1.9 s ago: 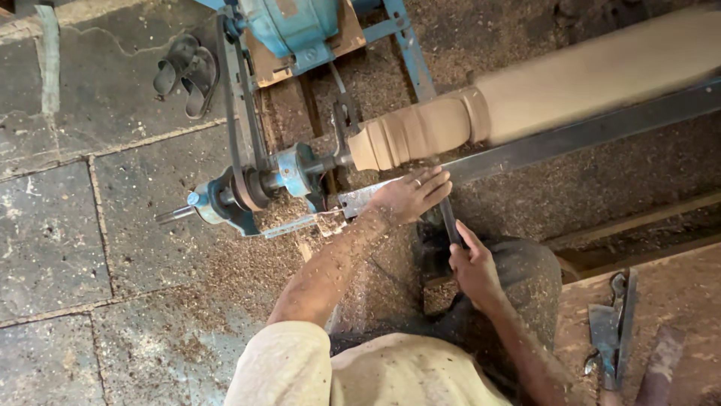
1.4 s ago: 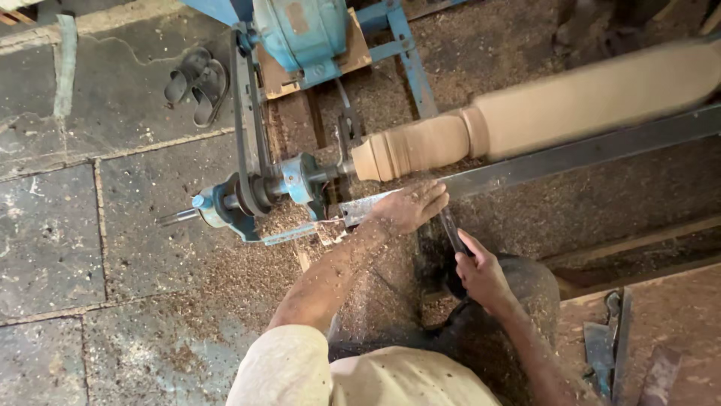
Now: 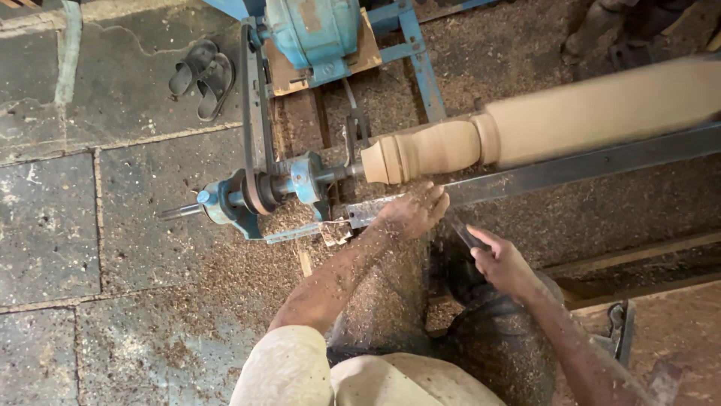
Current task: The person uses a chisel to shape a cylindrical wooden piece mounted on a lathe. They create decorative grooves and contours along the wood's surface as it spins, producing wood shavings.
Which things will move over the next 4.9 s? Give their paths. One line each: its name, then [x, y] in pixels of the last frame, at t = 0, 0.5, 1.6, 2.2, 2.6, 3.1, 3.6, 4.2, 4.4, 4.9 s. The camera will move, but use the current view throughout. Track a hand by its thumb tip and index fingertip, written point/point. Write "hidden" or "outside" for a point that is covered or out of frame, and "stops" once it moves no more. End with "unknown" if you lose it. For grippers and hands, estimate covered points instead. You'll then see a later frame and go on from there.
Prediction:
long dark metal chisel: [463, 231] [466, 230] [469, 227] [455, 242] [460, 237] [442, 240] [452, 237] [459, 228] [462, 225] [470, 221]
left hand: [430, 214]/[440, 198] [428, 218]/[440, 196] [439, 219]/[444, 193] [433, 218]/[447, 199] [435, 217]/[442, 196] [431, 219]/[448, 199] [432, 216]/[443, 196] [435, 210]/[440, 189] [436, 211]/[439, 188] [444, 212]/[438, 185]
right hand: [474, 255]/[469, 229] [477, 248]/[470, 224] [481, 242]/[475, 223] [454, 264]/[457, 240] [468, 259]/[465, 234] [441, 261]/[446, 239] [454, 260]/[453, 237] [469, 249]/[463, 226] [473, 244]/[465, 223] [481, 233]/[474, 213]

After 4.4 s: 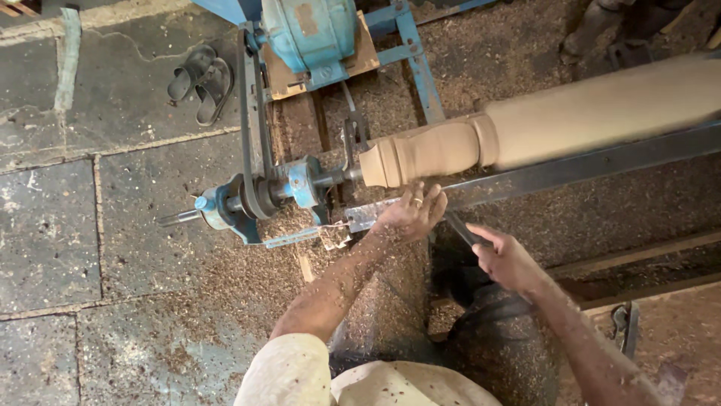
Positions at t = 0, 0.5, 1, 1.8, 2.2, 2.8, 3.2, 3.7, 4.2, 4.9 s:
long dark metal chisel: [463, 230] [471, 226] [496, 260] [440, 249] [439, 248] [437, 246] [438, 248] [435, 244] [434, 243] [428, 245]
left hand: [437, 216]/[439, 193] [445, 217]/[438, 190] [375, 292]/[374, 259] [417, 226]/[430, 206] [419, 224]/[429, 204] [416, 222]/[430, 203] stops
right hand: [475, 250]/[466, 228] [482, 238]/[475, 218] [493, 274]/[500, 249] [445, 269]/[444, 243] [446, 268]/[445, 244] [442, 268]/[443, 243] [442, 267]/[443, 242] [439, 264]/[440, 241] [436, 266]/[439, 242] [424, 265]/[430, 243]

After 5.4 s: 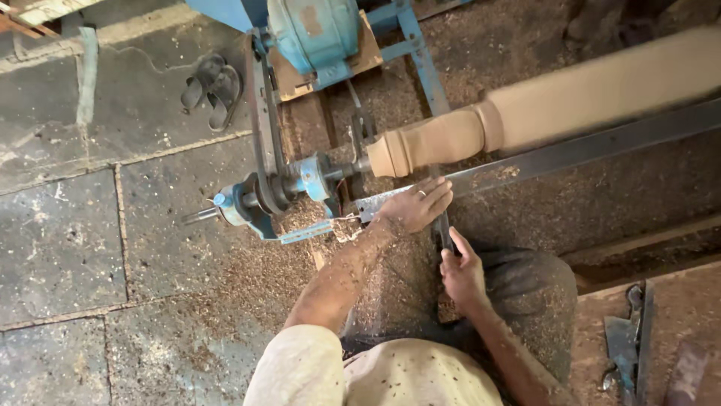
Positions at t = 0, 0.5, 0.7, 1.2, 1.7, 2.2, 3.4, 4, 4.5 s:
long dark metal chisel: [445, 235] [459, 229] [467, 226] [455, 230] [444, 239] [438, 238] [467, 224] [473, 220] [479, 213]
left hand: [432, 215]/[448, 195] [435, 210]/[447, 189] [434, 205]/[446, 186] [428, 206]/[441, 187] [433, 210]/[448, 190] [435, 216]/[456, 196] [439, 210]/[452, 187] [447, 209]/[451, 186] [451, 209]/[450, 184]
right hand: [443, 252]/[449, 229] [465, 248]/[462, 223] [474, 242]/[466, 218] [458, 246]/[459, 225] [441, 254]/[450, 234] [433, 254]/[445, 234] [475, 245]/[470, 221] [484, 237]/[477, 213] [488, 227]/[479, 206]

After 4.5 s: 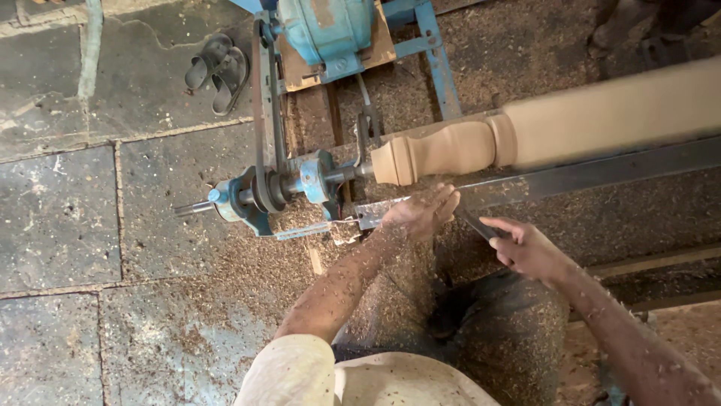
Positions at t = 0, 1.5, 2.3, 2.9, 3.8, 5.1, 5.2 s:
long dark metal chisel: [483, 229] [471, 254] [478, 247] [468, 249] [475, 244] [484, 231] [479, 238]
left hand: [454, 221]/[456, 196] [453, 216]/[469, 204] [451, 213]/[466, 200] [450, 221]/[466, 203] [450, 220]/[458, 198] [446, 204]/[450, 191] [448, 206]/[451, 190]
right hand: [491, 245]/[484, 220] [469, 273]/[473, 247] [482, 266]/[482, 237] [466, 272]/[472, 246] [480, 265]/[479, 237] [495, 246]/[486, 219] [488, 253]/[483, 225]

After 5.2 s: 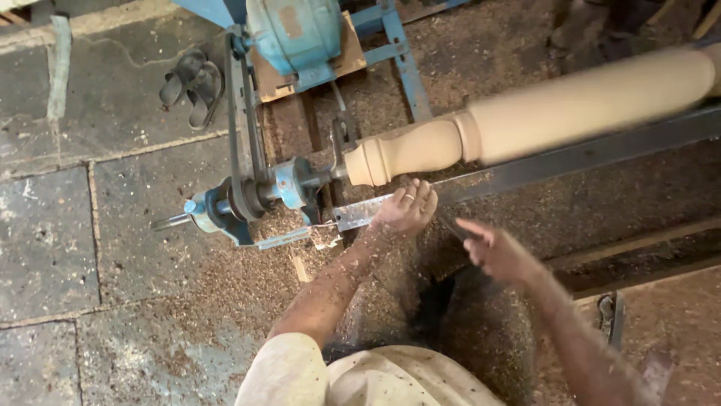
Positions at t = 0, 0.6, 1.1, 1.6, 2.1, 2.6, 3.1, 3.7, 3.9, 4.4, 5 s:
long dark metal chisel: [460, 231] [450, 240] [464, 238] [478, 260] [455, 238] [447, 241] [445, 238] stops
left hand: [429, 203]/[430, 188] [440, 210]/[451, 198] [445, 212]/[455, 193] [466, 240]/[488, 232] [443, 228]/[444, 221] [450, 213]/[466, 193] [453, 206]/[465, 188] [457, 208]/[465, 187] [457, 210]/[466, 188] [455, 206]/[467, 181] [446, 211]/[459, 191]
right hand: [469, 245]/[462, 219] [452, 266]/[454, 243] [472, 258]/[469, 233] [482, 274]/[483, 241] [452, 263]/[444, 249] [442, 259]/[449, 238] [439, 254]/[449, 232] [436, 248]/[445, 226] [433, 248]/[442, 229] [437, 248]/[446, 227] [435, 254]/[444, 232]

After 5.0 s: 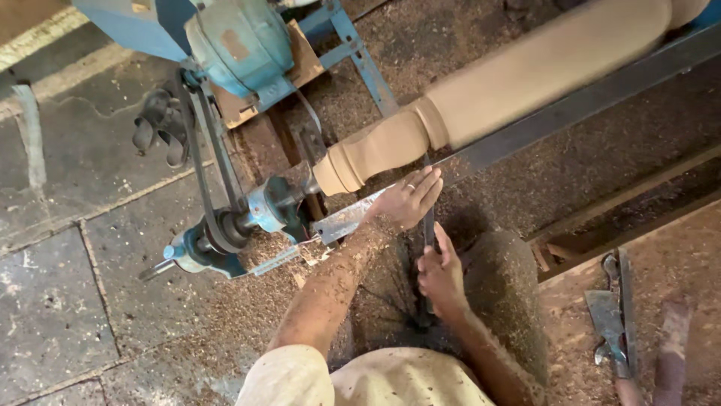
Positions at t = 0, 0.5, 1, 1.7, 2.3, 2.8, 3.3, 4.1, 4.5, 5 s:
long dark metal chisel: [429, 230] [411, 237] [408, 235] [425, 232] [433, 226] [435, 226] [438, 226] [484, 223] [465, 224] [457, 219]
left hand: [427, 203]/[437, 181] [432, 205]/[435, 179] [429, 204]/[432, 178] [433, 208]/[436, 182] [432, 202]/[437, 178] [427, 200]/[438, 175] [424, 203]/[439, 175] [488, 240]/[486, 238] [427, 206]/[447, 183] [421, 199]/[440, 174]
right hand: [424, 251]/[431, 226] [396, 261]/[420, 228] [398, 247]/[423, 222] [419, 253]/[431, 227] [431, 248]/[438, 224] [433, 246]/[440, 221] [435, 244]/[440, 219] [492, 263]/[514, 241] [479, 247]/[473, 226] [469, 244]/[465, 223]

